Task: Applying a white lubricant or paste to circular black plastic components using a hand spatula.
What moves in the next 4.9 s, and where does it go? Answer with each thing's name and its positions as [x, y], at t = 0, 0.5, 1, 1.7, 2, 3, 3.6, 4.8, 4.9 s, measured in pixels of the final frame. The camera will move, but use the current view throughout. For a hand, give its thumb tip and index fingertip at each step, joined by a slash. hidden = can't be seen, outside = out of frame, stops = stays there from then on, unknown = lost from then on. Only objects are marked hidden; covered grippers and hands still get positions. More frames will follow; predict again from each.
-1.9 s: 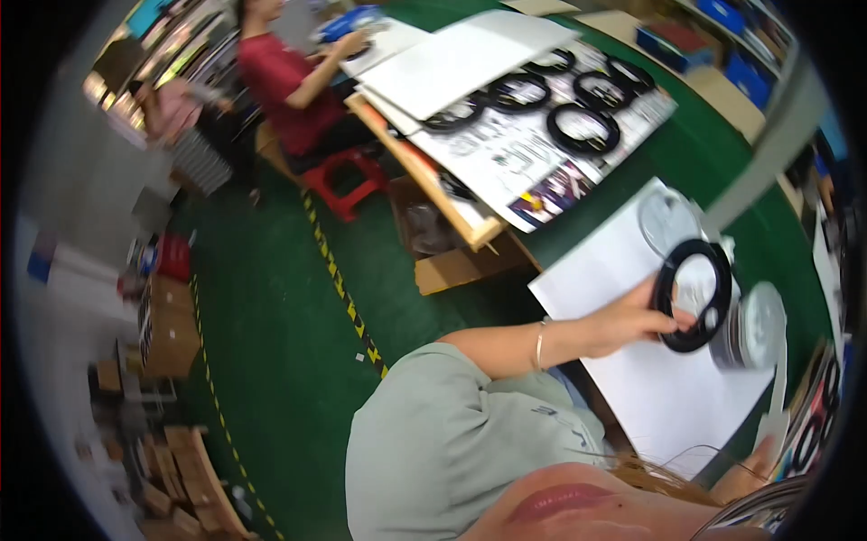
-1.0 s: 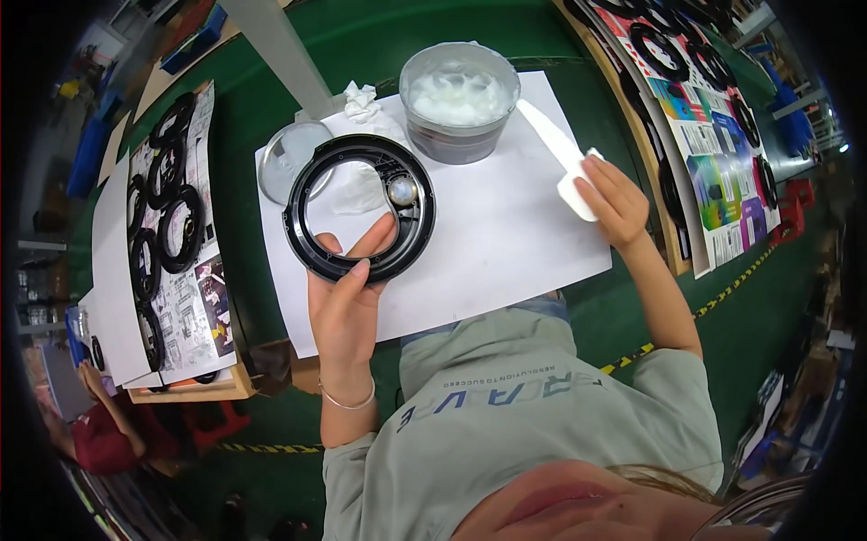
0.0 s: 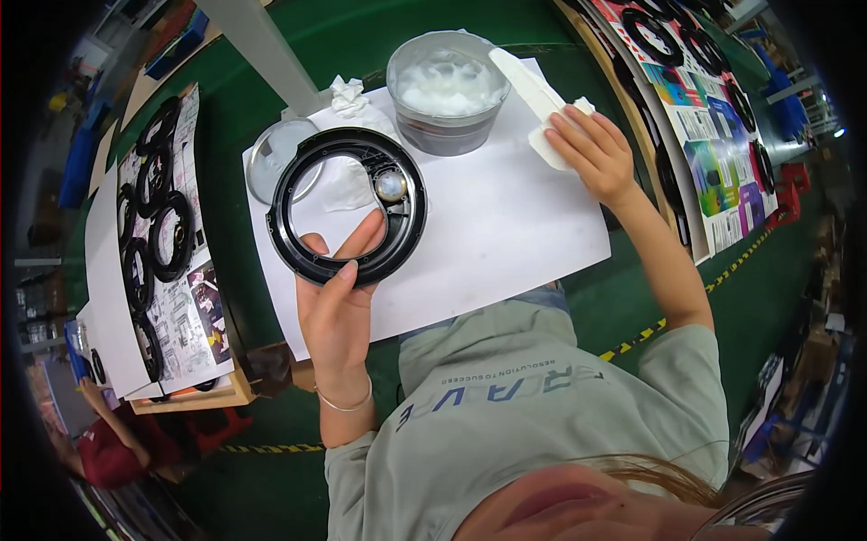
black plastic ring: [347, 207] [351, 204] [347, 210] [338, 212] [330, 212] [330, 218] [332, 217] [366, 211] [366, 211]
white spatula: [545, 111] [590, 90] [567, 94] [531, 45] [502, 61] [581, 47] [574, 66] [536, 222] [541, 220]
left hand: [350, 266]/[324, 245] [352, 265]/[326, 242] [348, 272]/[322, 247] [338, 273]/[313, 248] [331, 273]/[308, 247] [329, 278]/[305, 247] [328, 278]/[305, 243] [380, 271]/[354, 262] [384, 272]/[356, 267]
right hand: [571, 144]/[554, 129] [615, 118]/[613, 100] [606, 112]/[600, 88] [563, 68]/[555, 47] [556, 77]/[521, 63] [609, 64]/[597, 43] [609, 85]/[586, 69] [586, 230]/[593, 234] [591, 228]/[589, 227]

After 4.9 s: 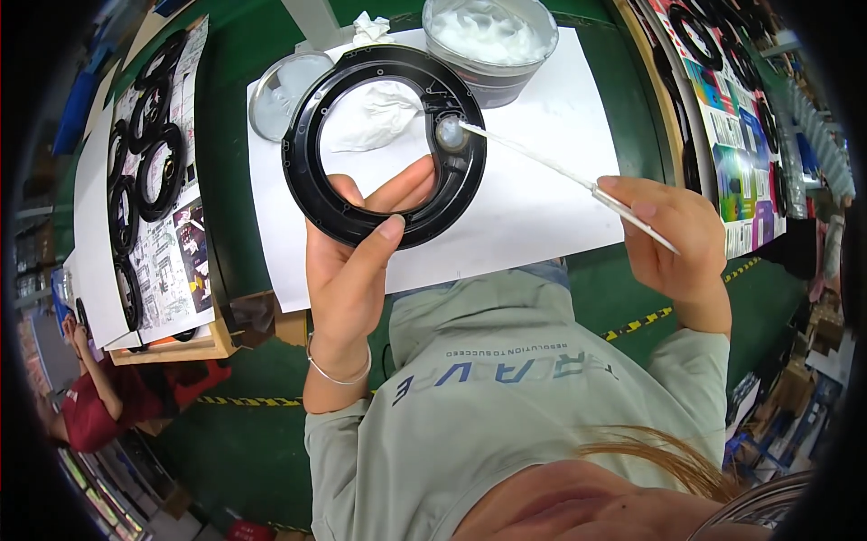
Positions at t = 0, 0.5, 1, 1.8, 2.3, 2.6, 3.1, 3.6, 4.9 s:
black plastic ring: [385, 147] [389, 142] [389, 143] [386, 143] [381, 144] [381, 141] [365, 141] [370, 140] [422, 123]
white spatula: [580, 185] [560, 187] [557, 194] [547, 200] [549, 199] [571, 179] [571, 142] [607, 74] [582, 185]
left hand: [396, 219]/[365, 210] [405, 219]/[371, 203] [408, 224]/[374, 200] [408, 221]/[374, 200] [404, 222]/[368, 198] [412, 220]/[376, 193] [385, 212]/[352, 187] [392, 214]/[356, 156] [430, 206]/[397, 175]
right hand: [627, 204]/[634, 202] [607, 221]/[620, 219] [602, 224]/[620, 229] [593, 244]/[614, 245] [603, 228]/[612, 223] [612, 204]/[627, 161] [616, 160]/[634, 125] [651, 113]/[635, 94] [600, 241]/[625, 218]

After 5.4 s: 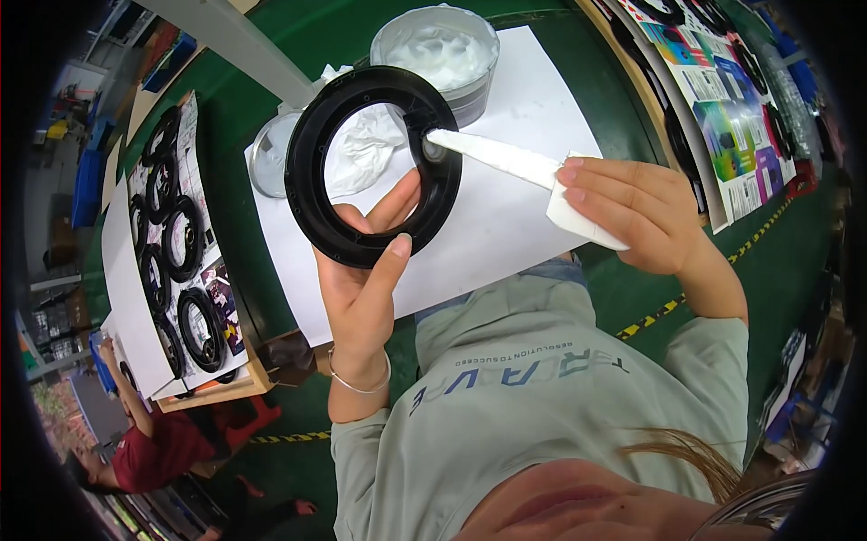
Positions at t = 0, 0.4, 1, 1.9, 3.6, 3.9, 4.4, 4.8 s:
white spatula: [539, 176] [546, 176] [586, 125] [561, 184] [544, 187] stops
right hand: [583, 213]/[581, 190] [603, 198]/[583, 180] [633, 135]/[624, 107] [603, 221]/[610, 199] [587, 230]/[589, 213] stops

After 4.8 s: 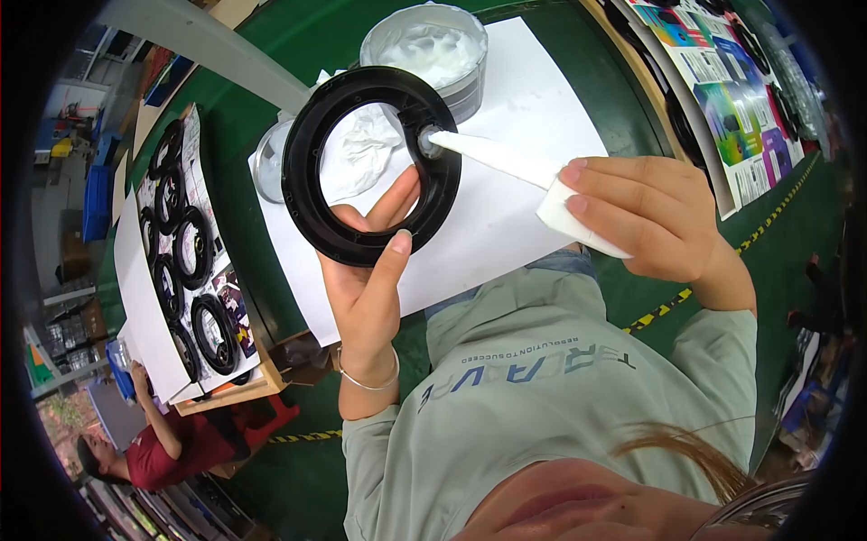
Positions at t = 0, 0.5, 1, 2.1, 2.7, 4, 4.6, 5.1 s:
black plastic ring: [371, 166] [373, 162] [373, 165] [743, 52] [743, 40] hidden hidden [661, 14]
white spatula: [539, 177] [544, 179] [532, 151] outside outside outside [459, 0] [557, 96]
black plastic ring: [214, 334] [214, 334] [214, 334] [214, 334] [214, 334] [222, 348] [284, 267] [296, 192]
left hand: [407, 233]/[367, 223] [408, 233]/[374, 229] [405, 230]/[374, 229] [723, 72]/[712, 47] [734, 50]/[713, 59] [212, 364]/[216, 360] [305, 322]/[284, 288] [333, 224]/[318, 187]
right hand: [586, 218]/[584, 198] [607, 197]/[592, 183] [580, 143]/[562, 118] outside outside outside outside [564, 92]/[537, 61]

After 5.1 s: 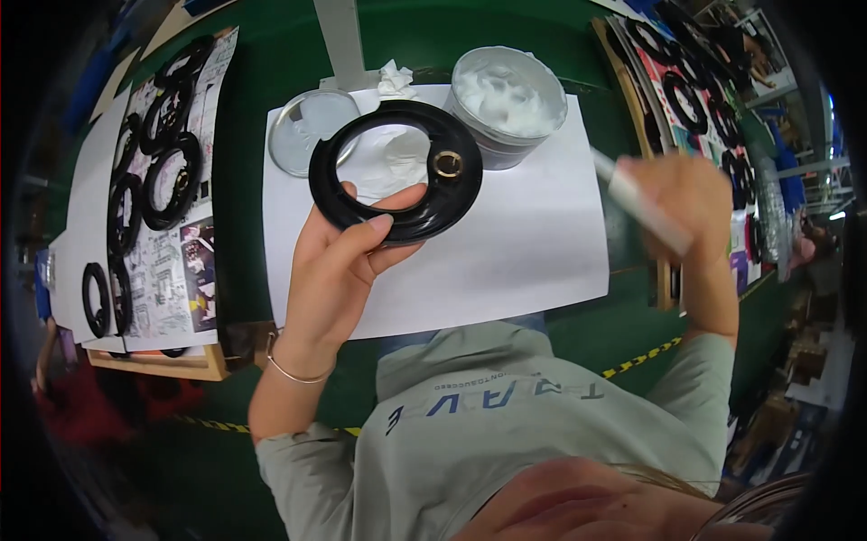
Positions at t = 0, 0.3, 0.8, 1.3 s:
white spatula: [630, 196] [566, 198] [554, 219] [561, 223]
black plastic ring: [396, 173] [422, 164] [439, 172] [425, 169]
left hand: [380, 219]/[371, 174] [410, 205]/[405, 153] [418, 210]/[407, 159] [420, 219]/[392, 174]
right hand: [632, 194]/[634, 167] [606, 229]/[612, 232] [592, 243]/[592, 251] [607, 244]/[605, 251]

